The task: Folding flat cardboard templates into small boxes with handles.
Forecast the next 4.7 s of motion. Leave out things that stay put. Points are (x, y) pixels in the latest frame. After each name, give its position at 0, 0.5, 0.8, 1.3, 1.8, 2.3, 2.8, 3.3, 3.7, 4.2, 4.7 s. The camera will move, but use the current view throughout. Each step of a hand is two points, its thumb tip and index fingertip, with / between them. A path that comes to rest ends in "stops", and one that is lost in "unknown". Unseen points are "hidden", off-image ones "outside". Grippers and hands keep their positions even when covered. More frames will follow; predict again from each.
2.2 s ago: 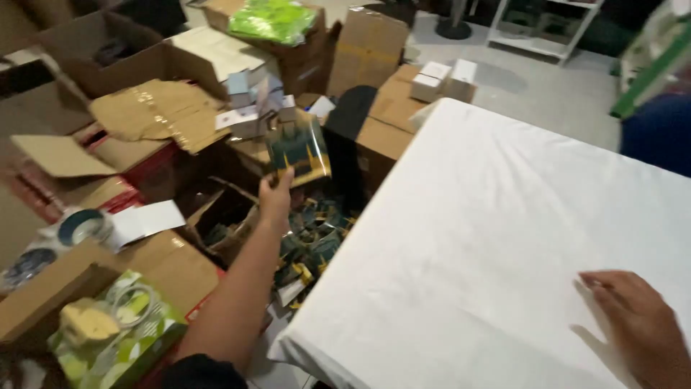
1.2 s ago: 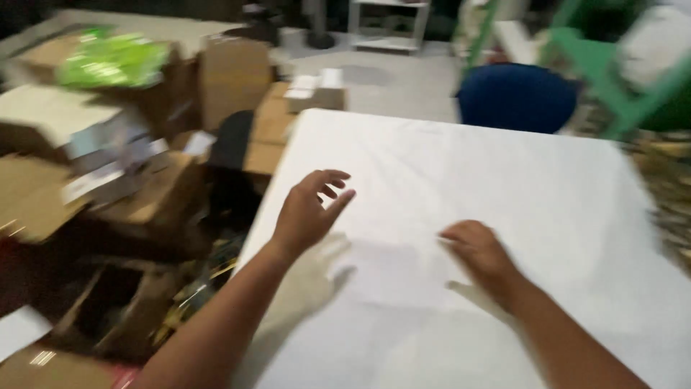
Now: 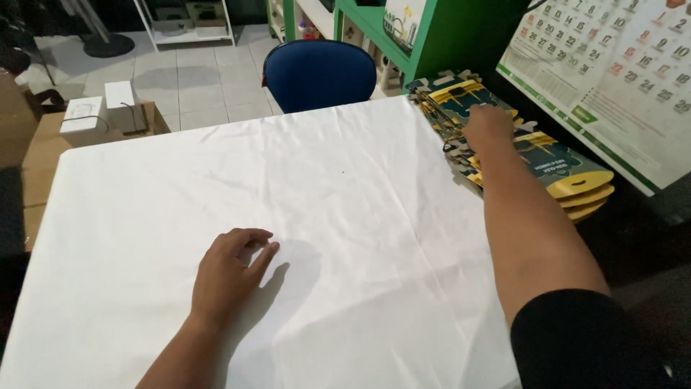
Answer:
green and yellow foldable cardboard box with cord handle: (469, 102) (459, 70) (327, 162) (245, 206) (255, 214) (236, 207) (206, 228) (186, 257) (204, 249) (213, 238) (246, 233)
left hand: (279, 255)/(273, 243) (277, 252)/(274, 242) (288, 245)/(249, 199) (215, 227)/(211, 215) (232, 231)/(224, 197) (201, 227)/(187, 204) (197, 225)/(197, 192) (123, 240)/(225, 192) (154, 235)/(249, 196) (201, 224)/(264, 213) (227, 218)/(244, 205)
right hand: (467, 127)/(476, 119) (479, 74)/(476, 66) (357, 147)/(348, 129) (339, 187)/(367, 135) (293, 223)/(284, 197) (276, 237)/(290, 188) (260, 274)/(259, 263) (256, 312)/(245, 262) (261, 293)/(247, 268) (271, 267)/(269, 236) (291, 259)/(272, 219)

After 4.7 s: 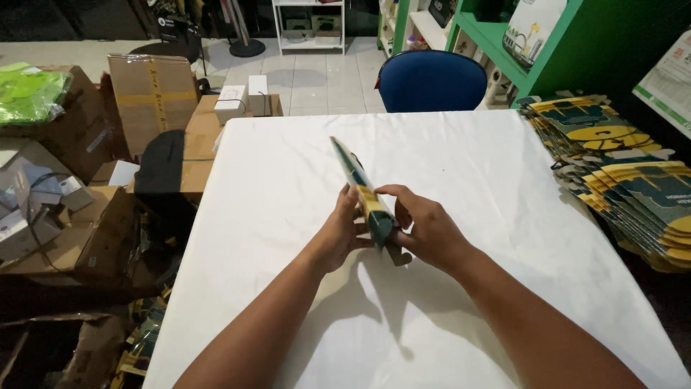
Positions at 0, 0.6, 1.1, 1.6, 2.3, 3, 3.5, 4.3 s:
green and yellow foldable cardboard box with cord handle: (365, 197) (401, 179) (373, 190) (378, 200) (382, 202) (385, 202) (382, 203) (392, 205)
left hand: (354, 181)/(355, 181) (390, 211)/(372, 167) (362, 197)/(363, 190) (373, 201)/(381, 184) (383, 203)/(385, 185) (406, 221)/(393, 196) (400, 220)/(391, 194) (389, 209)/(386, 205)
right hand: (390, 231)/(382, 193) (397, 213)/(398, 185) (424, 183)/(450, 146) (409, 196)/(405, 177) (400, 211)/(412, 170) (416, 202)/(416, 188) (411, 206)/(398, 198) (408, 207)/(407, 194)

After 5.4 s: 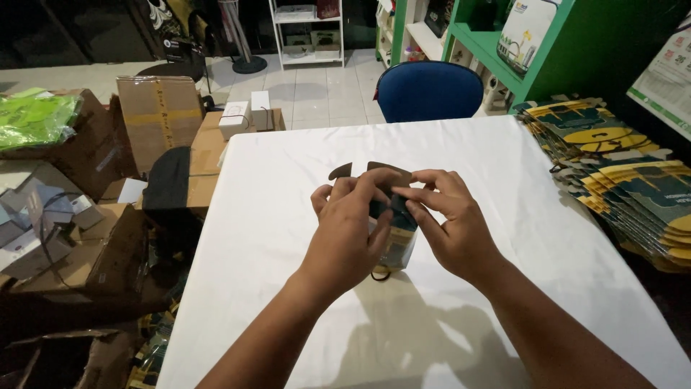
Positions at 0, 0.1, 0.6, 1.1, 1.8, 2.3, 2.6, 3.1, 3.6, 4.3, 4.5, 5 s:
green and yellow foldable cardboard box with cord handle: (393, 218) (392, 219) (369, 216) (372, 215) (395, 218) (398, 217) (400, 216) (399, 216) (399, 215) (377, 214) (374, 213) (388, 234)
left hand: (386, 221)/(396, 184) (380, 218)/(390, 176) (376, 213)/(334, 170) (359, 216)/(356, 187) (386, 237)/(389, 212) (387, 237)/(391, 211) (384, 237)/(390, 212) (384, 238)/(391, 214) (386, 239)/(391, 221) (353, 203)/(358, 189) (348, 198)/(352, 177) (393, 322)/(369, 175)
right hand: (410, 202)/(395, 191) (408, 200)/(394, 178) (390, 221)/(390, 197) (394, 221)/(393, 201) (398, 215)/(401, 215) (399, 216)/(404, 217) (400, 222)/(398, 218) (395, 233)/(403, 230) (396, 226)/(402, 235) (409, 213)/(407, 183) (394, 225)/(415, 175) (381, 280)/(393, 241)

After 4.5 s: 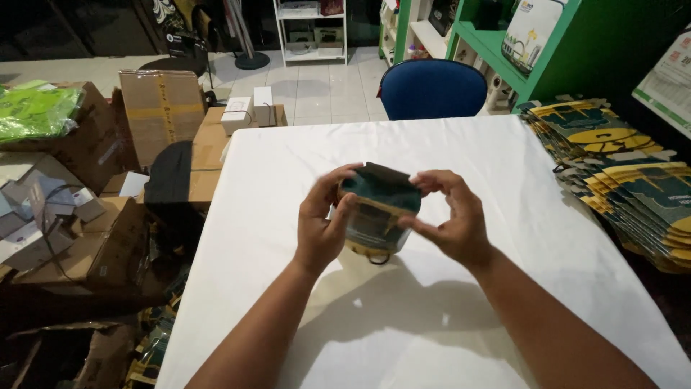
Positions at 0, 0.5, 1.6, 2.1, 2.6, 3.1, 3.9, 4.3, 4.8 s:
green and yellow foldable cardboard box with cord handle: (379, 211) (393, 231) (391, 236) (390, 235) (382, 213) (401, 215) (362, 132) (413, 173) (389, 205)
left hand: (354, 195)/(358, 174) (398, 319)/(376, 172) (418, 268)/(396, 208) (418, 260)/(392, 206) (417, 244)/(372, 196) (394, 237)/(388, 223) (332, 176)/(300, 146) (388, 213)/(334, 171) (401, 245)/(357, 177)
right hand: (399, 223)/(421, 173) (386, 278)/(398, 239) (402, 223)/(399, 219) (398, 225)/(395, 215) (378, 242)/(407, 186) (409, 234)/(421, 223) (380, 273)/(387, 255) (435, 182)/(448, 163) (435, 252)/(418, 182)

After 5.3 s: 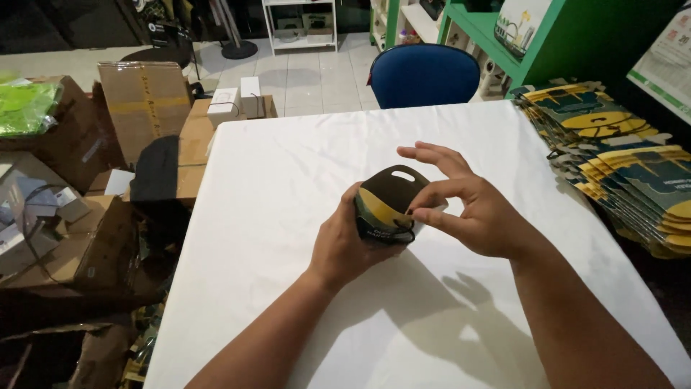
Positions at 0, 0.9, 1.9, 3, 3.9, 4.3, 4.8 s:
green and yellow foldable cardboard box with cord handle: (389, 205) (386, 206) (383, 223) (378, 224) (383, 224) (384, 224) (378, 226)
left hand: (400, 247)/(366, 179) (400, 247)/(357, 182) (377, 225)/(377, 203) (363, 209)/(362, 197) (342, 201)/(361, 218) (362, 206)/(360, 212) (387, 227)/(369, 208)
right hand: (413, 216)/(408, 219) (429, 177)/(414, 174) (395, 226)/(396, 196) (406, 205)/(395, 192) (419, 192)/(408, 187) (423, 198)/(414, 200) (387, 208)/(383, 201)

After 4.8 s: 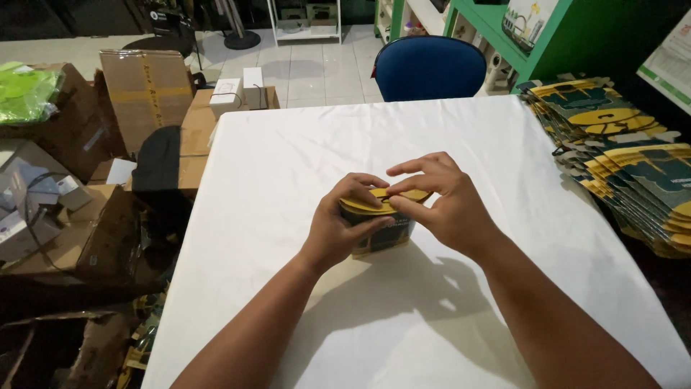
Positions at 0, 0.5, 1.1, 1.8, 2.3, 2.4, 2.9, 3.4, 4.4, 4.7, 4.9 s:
green and yellow foldable cardboard box with cord handle: (382, 220) (381, 219) (385, 215) (396, 167) (364, 179) (348, 159) (118, 193) (133, 265) hidden hidden hidden
left hand: (391, 221)/(373, 202) (387, 222)/(364, 201) (384, 214)/(365, 196) (386, 194)/(377, 172) (358, 180)/(352, 180) (333, 163)/(337, 171) (104, 229)/(115, 213) (121, 280)/(119, 290) (381, 208)/(374, 191) (380, 235)/(377, 222) (374, 236)/(377, 224)
right hand: (392, 202)/(387, 195) (384, 176)/(381, 162) (394, 199)/(400, 135) (393, 197)/(425, 173) (426, 214)/(405, 193) (423, 206)/(406, 193) (404, 204)/(390, 204) (401, 232)/(394, 211) (397, 195)/(397, 203) (479, 144)/(481, 144) (535, 116)/(533, 109)

